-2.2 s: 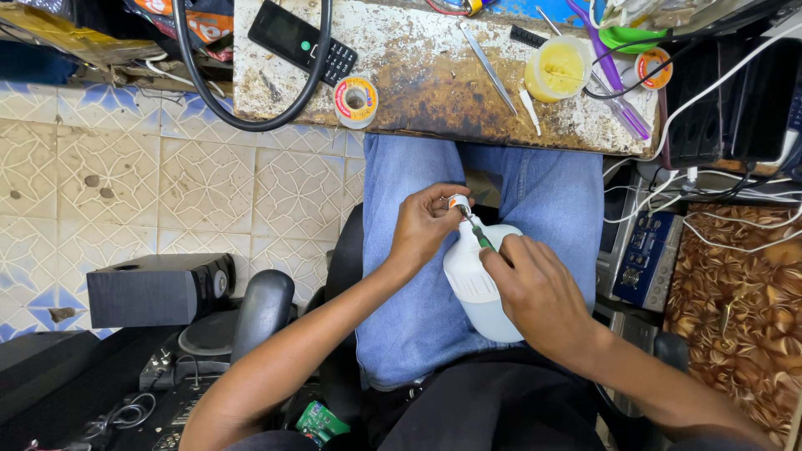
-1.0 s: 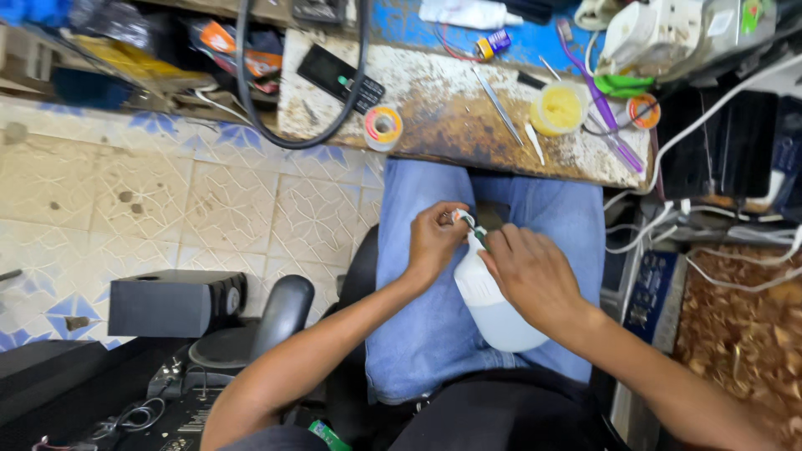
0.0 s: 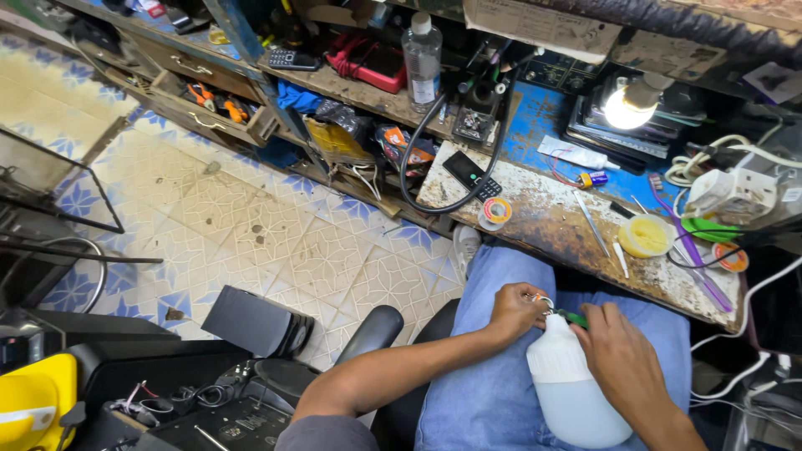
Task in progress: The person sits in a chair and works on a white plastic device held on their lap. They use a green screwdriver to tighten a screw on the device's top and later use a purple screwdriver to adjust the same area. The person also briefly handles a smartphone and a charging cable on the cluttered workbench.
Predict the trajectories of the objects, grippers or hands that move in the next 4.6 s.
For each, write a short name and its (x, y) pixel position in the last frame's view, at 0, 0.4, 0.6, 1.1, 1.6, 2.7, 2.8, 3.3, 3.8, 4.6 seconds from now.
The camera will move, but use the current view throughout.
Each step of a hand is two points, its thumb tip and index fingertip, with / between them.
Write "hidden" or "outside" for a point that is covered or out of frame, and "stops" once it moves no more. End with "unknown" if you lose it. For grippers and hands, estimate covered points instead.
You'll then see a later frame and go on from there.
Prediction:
green screwdriver: (573, 318) (570, 320) (568, 320) (563, 318) (563, 318) (564, 317) (564, 316) (565, 319) (585, 331) (554, 208)
right hand: (571, 331)/(586, 317) (573, 337)/(580, 316) (567, 332)/(587, 342) (573, 324)/(595, 343) (566, 332)/(575, 326) (564, 325)/(576, 327) (567, 324)/(582, 336) (564, 324)/(577, 332) (585, 321)/(585, 315) (559, 226)/(568, 205)

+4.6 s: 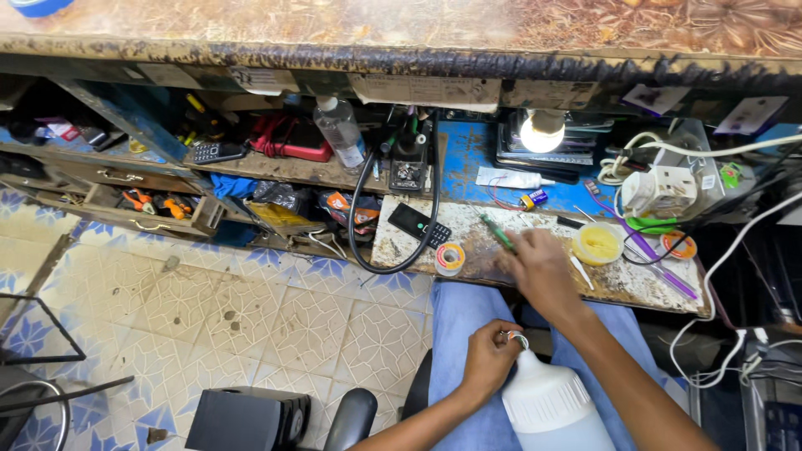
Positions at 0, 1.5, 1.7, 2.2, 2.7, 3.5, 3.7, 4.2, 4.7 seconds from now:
white plastic LED bulb: (550, 406) (565, 417) stops
long purple-handled screwdriver: (670, 276) outside (788, 417) (654, 395) (619, 384) (577, 336) (582, 341) (590, 337) (591, 332)
left hand: (516, 341)/(524, 331) (518, 342)/(534, 335) (518, 348)/(535, 341) (528, 342)/(537, 340) (530, 344)/(539, 339) (517, 340)/(524, 340) stops
right hand: (504, 256)/(506, 234) outside outside (672, 412)/(698, 409) (626, 397)/(643, 391) (581, 356)/(597, 348) (585, 351)/(607, 356) (591, 355)/(609, 346) (591, 350)/(600, 340)

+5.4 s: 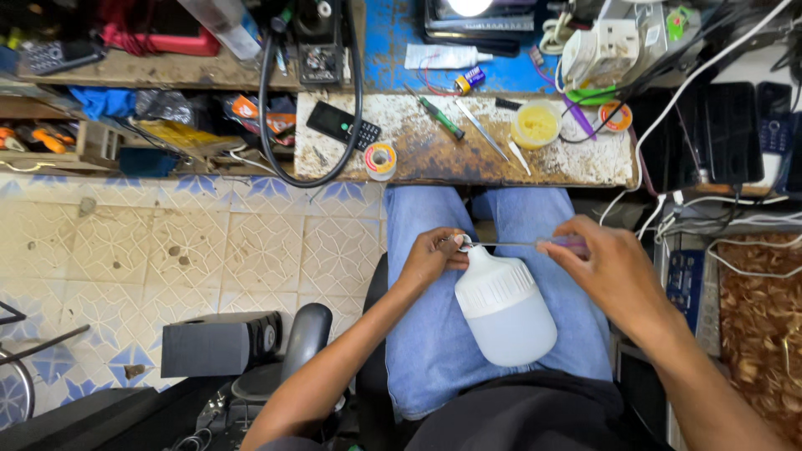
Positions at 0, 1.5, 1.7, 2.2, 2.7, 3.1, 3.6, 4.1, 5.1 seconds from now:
white plastic LED bulb: (505, 308) (462, 310) (475, 323) (501, 348) (509, 346) (498, 336) (503, 318) stops
left hand: (462, 237)/(467, 238) (441, 256)/(437, 229) (464, 285)/(441, 223) (503, 303)/(470, 228) (515, 299)/(510, 278) (518, 304)/(503, 264) (509, 286)/(504, 258) (508, 295)/(504, 267) (507, 300)/(495, 250)
right hand: (541, 251)/(555, 240) (510, 166)/(505, 157) (471, 256)/(460, 236) (496, 274)/(497, 247) (514, 268)/(509, 238) (517, 270)/(508, 229) (518, 258)/(500, 237) (510, 272)/(507, 252) (523, 280)/(512, 262)

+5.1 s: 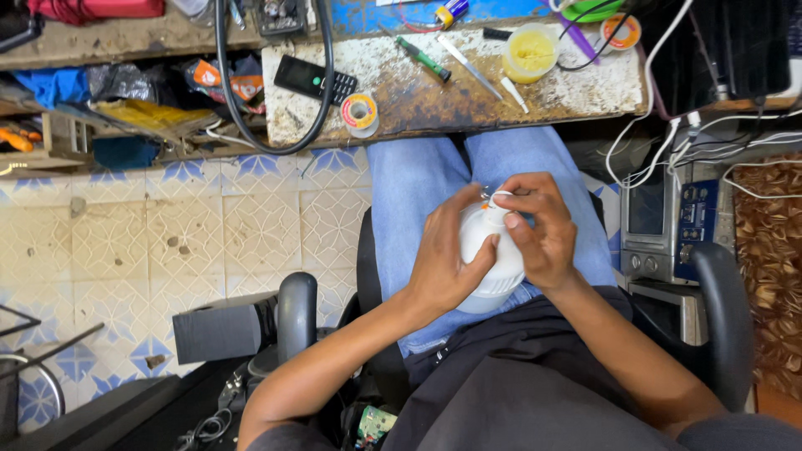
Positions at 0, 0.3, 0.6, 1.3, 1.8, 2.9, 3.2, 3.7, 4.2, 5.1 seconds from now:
white plastic LED bulb: (490, 259) (493, 259) (481, 256) (485, 262) (487, 260) (485, 256) (479, 256) stops
green screwdriver: (421, 58) (421, 58) (421, 58) (421, 58) (421, 58) (421, 58) (421, 58) (415, 43) (473, 17) (486, 72)
tub of yellow flux paste: (530, 54) (530, 54) (530, 54) (530, 54) (531, 49) (577, 79) (562, 70) (551, 75) stops
left hand: (495, 239)/(478, 188) (502, 239)/(498, 189) (477, 212)/(467, 169) (470, 206)/(454, 174) (469, 202)/(455, 177) (446, 183)/(451, 171) (445, 184)/(455, 167) (438, 187)/(449, 174) (437, 184)/(448, 172) (456, 190)/(455, 170)
right hand: (509, 215)/(496, 198) (505, 214)/(507, 192) (485, 197)/(487, 178) (501, 146)/(503, 127) (516, 75)/(565, 11) (570, 100)/(599, 55) (547, 87)/(583, 51) (434, 45)/(447, 50) (500, 14)/(505, 12) (512, 36)/(516, 24)

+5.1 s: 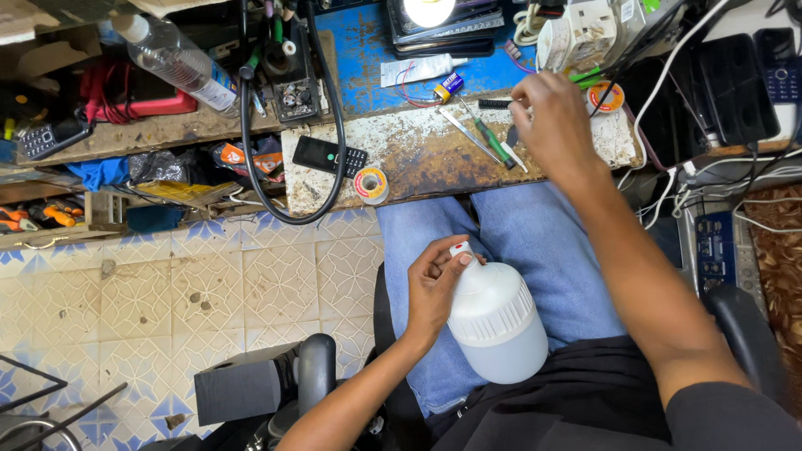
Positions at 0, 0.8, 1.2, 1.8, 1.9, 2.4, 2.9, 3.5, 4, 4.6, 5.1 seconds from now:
long purple-handled screwdriver: hidden hidden outside (556, 139) (555, 137) (569, 185) (573, 226) (572, 228) (566, 239) (572, 251) (589, 240)
left hand: (471, 254)/(469, 235) (455, 251)/(461, 242) (441, 242)/(457, 245) (437, 235)/(449, 250) (437, 235)/(448, 251) (424, 233)/(444, 229) (429, 235)/(448, 233) (432, 237)/(443, 244) (431, 237)/(438, 245) (436, 238)/(442, 245) (425, 236)/(445, 240)
right hand: (511, 110)/(514, 100) outside outside/(652, 14) (574, 138)/(584, 130) (572, 136)/(582, 130) (595, 183)/(607, 173) (595, 226)/(606, 213) (594, 228)/(605, 215) (582, 246)/(597, 227) (576, 261)/(596, 244) (594, 246)/(618, 233)

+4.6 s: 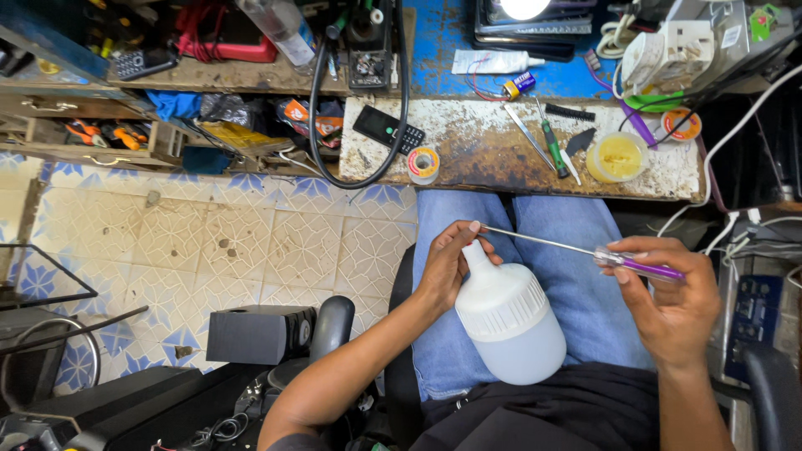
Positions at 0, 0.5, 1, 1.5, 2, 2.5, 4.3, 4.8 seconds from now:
white plastic LED bulb: (509, 321) (509, 319) (521, 327) (530, 329) (535, 324) (534, 326) (515, 330) (512, 332)
long purple-handled screwdriver: (617, 261) (638, 253) (693, 254) (774, 284) (748, 308) (719, 308) (669, 333) hidden
left hand: (477, 224)/(482, 233) (467, 221)/(485, 229) (505, 259)/(502, 241) (523, 270)/(520, 246) (505, 252)/(521, 248) (512, 266)/(520, 252) (474, 303)/(479, 284) (470, 313)/(468, 291)
right hand: (619, 271)/(644, 258) (642, 259)/(671, 251) (698, 257)/(729, 255) (787, 300)/outside (768, 317)/outside (734, 311)/(789, 301) (758, 352)/(733, 398) unknown

